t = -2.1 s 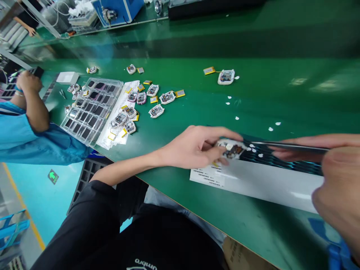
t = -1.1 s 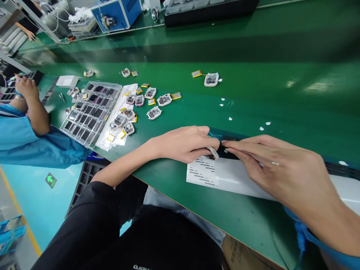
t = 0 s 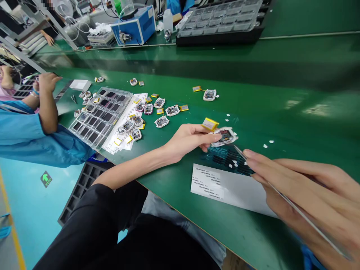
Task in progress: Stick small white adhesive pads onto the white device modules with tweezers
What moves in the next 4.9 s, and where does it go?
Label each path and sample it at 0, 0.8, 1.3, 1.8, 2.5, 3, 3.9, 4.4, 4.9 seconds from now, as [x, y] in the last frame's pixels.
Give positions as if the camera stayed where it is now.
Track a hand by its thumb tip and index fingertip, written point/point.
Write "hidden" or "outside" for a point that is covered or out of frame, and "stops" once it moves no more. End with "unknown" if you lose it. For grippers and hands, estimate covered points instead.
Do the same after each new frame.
metal tweezers: [290, 202] [264, 194] [273, 185] [271, 186] [268, 188] [262, 188] [254, 189] [267, 186] [279, 192]
white device module with battery: [224, 136] [219, 137] [217, 136] [219, 132] [153, 88] stops
white device module with battery: [209, 94] [209, 94] [209, 94] [209, 94] [192, 92] [238, 147] [221, 153] [220, 154] [223, 164]
left hand: [230, 140]/[217, 139] [236, 139]/[209, 143] [240, 138]/[216, 138] [234, 137]/[214, 128] [190, 92]/[193, 88] [245, 146]/[241, 145] [233, 155]/[236, 158] [227, 152]/[232, 158] [233, 162]/[235, 168]
right hand: [266, 188]/[255, 165] [250, 174]/[237, 157] [244, 169]/[244, 154] unknown

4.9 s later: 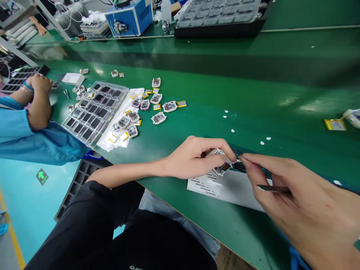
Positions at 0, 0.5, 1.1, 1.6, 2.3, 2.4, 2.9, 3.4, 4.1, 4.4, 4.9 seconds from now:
metal tweezers: [276, 189] [261, 190] [246, 177] [242, 183] [270, 166] [272, 165] [297, 172] [254, 173] [262, 165] [251, 170] [250, 168]
white device module with battery: [220, 162] [221, 163] [221, 160] [219, 160] [226, 165] [227, 167] [228, 175] [214, 173] [211, 174] stops
left hand: [230, 159]/[232, 165] [226, 157]/[231, 162] [223, 156]/[228, 156] [228, 163]/[222, 153] [233, 171]/[229, 161] [235, 175]/[231, 163] [242, 184]/[230, 175] [214, 178]/[216, 180] [207, 176]/[213, 183] stops
right hand: [254, 161]/[244, 145] [243, 166]/[256, 147] [254, 163]/[246, 140] [247, 170]/[234, 148] [234, 162]/[232, 162] [236, 162]/[234, 162] [269, 156]/[252, 180] [237, 168]/[248, 197] [243, 163]/[234, 185] [236, 169]/[226, 187] [237, 168]/[228, 187]

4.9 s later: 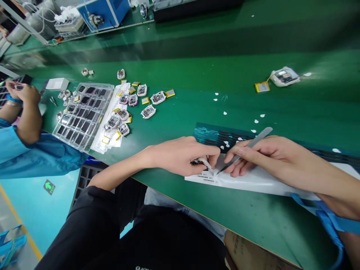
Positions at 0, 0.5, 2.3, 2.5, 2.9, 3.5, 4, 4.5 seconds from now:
metal tweezers: [245, 150] [289, 124] hidden [256, 139] [257, 140] [259, 148] [293, 146] [276, 183]
white device module with battery: [202, 164] [206, 144] [210, 133] [206, 135] [208, 150] [207, 151] [194, 104] [203, 115]
left hand: [201, 165]/[209, 171] [216, 151]/[219, 149] [207, 132]/[215, 136] [203, 133]/[208, 139] [206, 148]/[210, 152] [199, 146]/[206, 153] [194, 106]/[197, 107] [212, 120]/[203, 121]
right hand: [230, 152]/[226, 172] [276, 114]/[253, 137] unknown

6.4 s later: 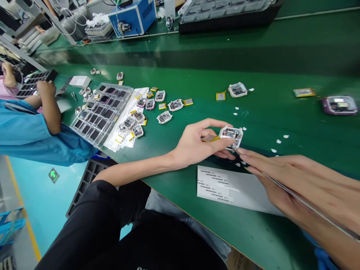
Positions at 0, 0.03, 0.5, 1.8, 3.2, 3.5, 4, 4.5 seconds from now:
metal tweezers: [296, 197] [296, 197] [303, 196] [303, 165] [277, 164] [278, 165] [273, 165] [292, 179]
white device module with battery: [231, 137] [231, 136] [235, 134] [170, 80] stops
white device module with battery: [237, 90] [237, 90] [237, 90] [216, 108] [222, 94] [217, 88] [231, 80] [274, 157]
left hand: [252, 146]/[232, 130] [251, 145]/[232, 130] [252, 146]/[229, 133] [205, 108]/[224, 106] [215, 96]/[216, 98] [213, 91]/[215, 93] [227, 82]/[230, 82] [281, 150]/[263, 148]

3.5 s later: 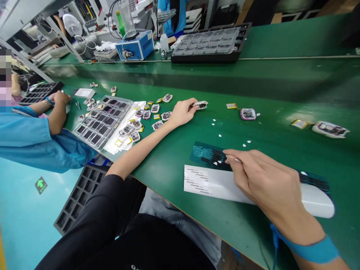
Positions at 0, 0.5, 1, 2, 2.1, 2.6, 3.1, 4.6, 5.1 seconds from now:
metal tweezers: [236, 159] [233, 159] [241, 166] [245, 165] [250, 164] [251, 166] [256, 172] [236, 171] [249, 157]
white device module with battery: [200, 105] [209, 100] [226, 149] [214, 150] [216, 152] [216, 154] [217, 155] [211, 156] [214, 158]
left hand: [197, 107]/[200, 109] [207, 101]/[209, 102] [232, 146]/[227, 147] [228, 150]/[219, 151] [227, 152]/[223, 154] [226, 153]/[233, 154] [224, 153]/[234, 153] [223, 158]/[215, 154] [223, 163]/[219, 157]
right hand: [230, 155]/[225, 155] [229, 155]/[225, 156] [230, 152]/[232, 138] [228, 152]/[230, 149] [230, 153]/[231, 151] [233, 152]/[233, 150] [237, 153]/[238, 146] [230, 161]/[219, 153] [221, 155]/[222, 155]

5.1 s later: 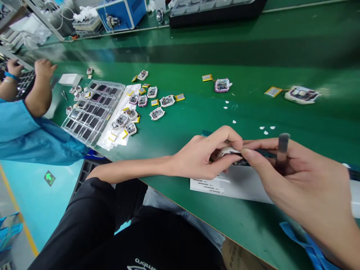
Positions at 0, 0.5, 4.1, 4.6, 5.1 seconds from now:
metal tweezers: [282, 152] hidden hidden hidden [292, 157]
white device module with battery: [232, 156] [209, 180] [236, 164] [237, 165] [217, 137]
left hand: [242, 160]/[235, 152] [213, 186]/[207, 185] [246, 179]/[245, 160] [233, 162]/[246, 161] [217, 135]/[220, 142]
right hand: [239, 149]/[237, 148] [227, 154]/[232, 174] unknown

